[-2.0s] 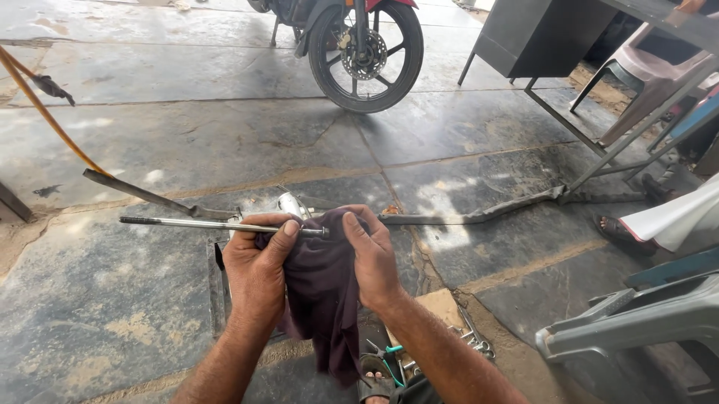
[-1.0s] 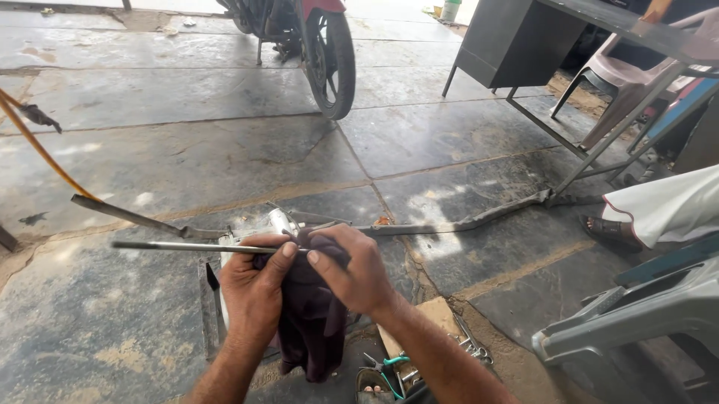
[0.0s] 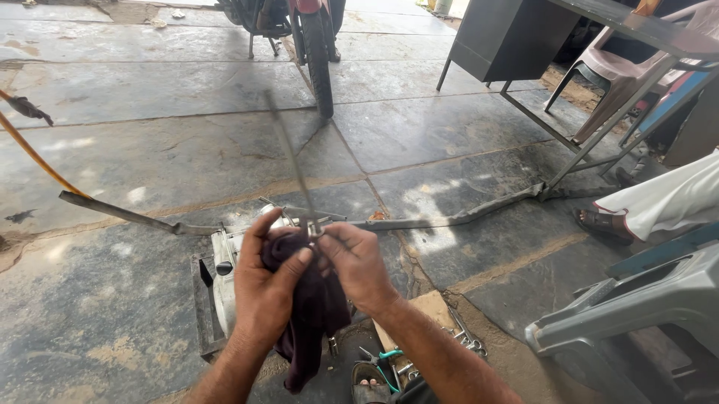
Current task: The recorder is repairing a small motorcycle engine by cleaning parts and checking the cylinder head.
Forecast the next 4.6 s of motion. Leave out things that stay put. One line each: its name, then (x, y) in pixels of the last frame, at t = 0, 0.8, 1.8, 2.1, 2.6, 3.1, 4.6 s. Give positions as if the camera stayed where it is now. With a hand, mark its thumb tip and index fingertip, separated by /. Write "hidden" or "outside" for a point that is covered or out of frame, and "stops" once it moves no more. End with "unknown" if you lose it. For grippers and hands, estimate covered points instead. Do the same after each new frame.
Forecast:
long steel bolt: (292, 163) (228, 217) (232, 227) (293, 183) (420, 157) (407, 215) (366, 248)
dark purple rag: (310, 297) (267, 288) (260, 299) (295, 282) (223, 316) (240, 341) (234, 321)
left hand: (304, 252)/(281, 214) (240, 233)/(202, 202) (241, 233)/(185, 200) (310, 270)/(279, 238) (167, 252)/(120, 225) (223, 270)/(206, 251) (232, 267)/(215, 256)
right hand: (318, 240)/(310, 241) (286, 286)/(282, 289) (288, 298)/(284, 302) (319, 261)/(309, 263) (389, 225)/(386, 208) (390, 273)/(389, 268) (373, 304)/(371, 299)

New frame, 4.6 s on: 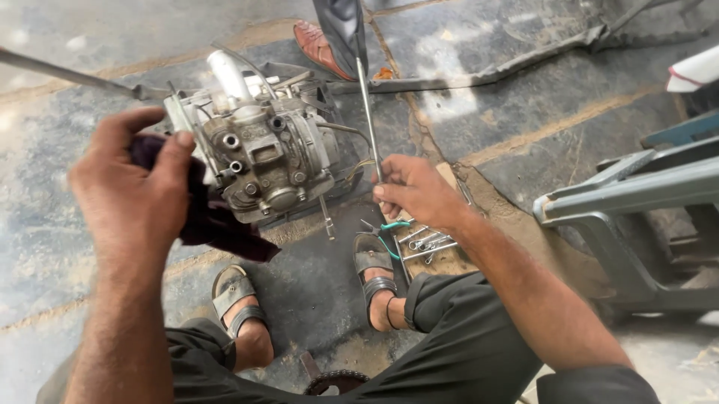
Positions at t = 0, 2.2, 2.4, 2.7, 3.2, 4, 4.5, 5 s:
long steel bolt: (370, 121) (406, 189) (407, 192) (409, 204) stops
dark purple rag: (202, 208) hidden (178, 238) (201, 215) (237, 260) (258, 244) (245, 262) (240, 277)
right hand: (375, 191)/(373, 185) (412, 215)/(411, 212) (415, 200)/(420, 199) (455, 113)/(457, 109) (305, 203)/(302, 176) (295, 179)/(320, 177) (298, 186)/(307, 187) (307, 191)/(298, 190)

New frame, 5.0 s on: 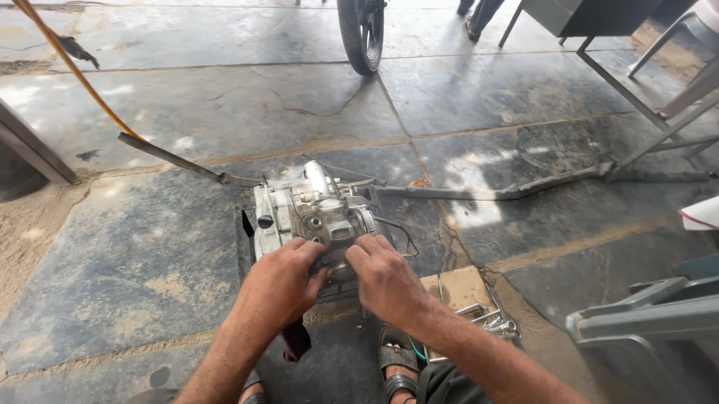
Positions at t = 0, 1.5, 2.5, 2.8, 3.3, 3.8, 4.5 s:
dark purple rag: (294, 334) (308, 327) (306, 325) (310, 321) (311, 323) (310, 323) (318, 303)
left hand: (325, 274)/(320, 254) (324, 274)/(324, 253) (327, 272)/(315, 261) (324, 274)/(323, 255) (324, 274)/(316, 258) (324, 272)/(310, 261) (293, 271)/(285, 250)
right hand: (361, 264)/(355, 262) (354, 270)/(362, 260) (351, 268)/(361, 258) (364, 272)/(362, 271) (358, 270)/(360, 267) (353, 270)/(357, 264) (324, 321)/(319, 304)

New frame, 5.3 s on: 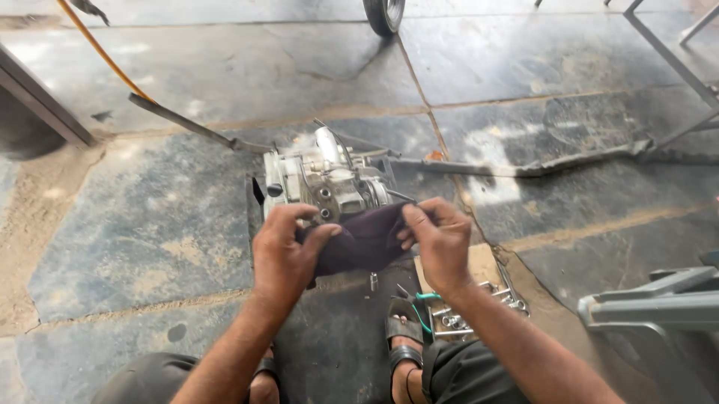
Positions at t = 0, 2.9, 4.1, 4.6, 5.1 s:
dark purple rag: (357, 240) (283, 237) (308, 248) (310, 253) (313, 256)
left hand: (334, 229)/(313, 208) (256, 185)/(253, 185) (294, 220)/(281, 204) (305, 220)/(292, 204) (307, 224)/(291, 207)
right hand: (412, 209)/(410, 217) (338, 257)/(339, 246) (325, 242)/(338, 237) (335, 255)/(331, 250) (319, 251)/(333, 236)

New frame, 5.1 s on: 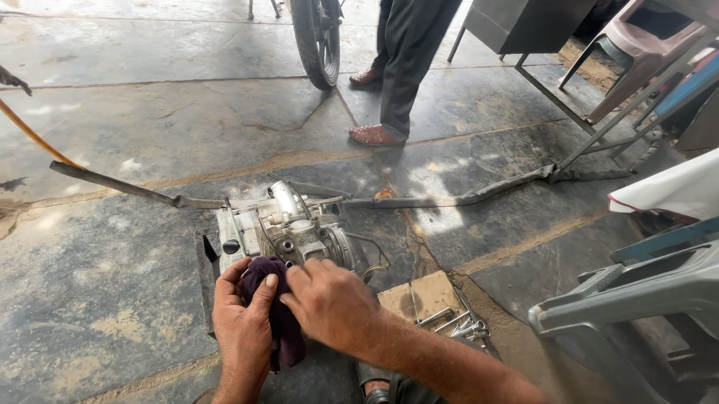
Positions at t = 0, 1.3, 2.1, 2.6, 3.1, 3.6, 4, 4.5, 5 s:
left hand: (269, 276)/(250, 261) (272, 278)/(257, 275) (268, 276)/(269, 287) (258, 297)/(262, 291) (255, 293)/(245, 280) (261, 288)/(251, 274) (263, 286)/(254, 273) stops
right hand: (285, 302)/(298, 284) (293, 298)/(288, 290) (296, 291)/(292, 292) (336, 263)/(322, 258) (311, 289)/(314, 266) (307, 281)/(310, 266) (301, 285)/(311, 274) (295, 295)/(295, 292) (294, 291)/(297, 286)

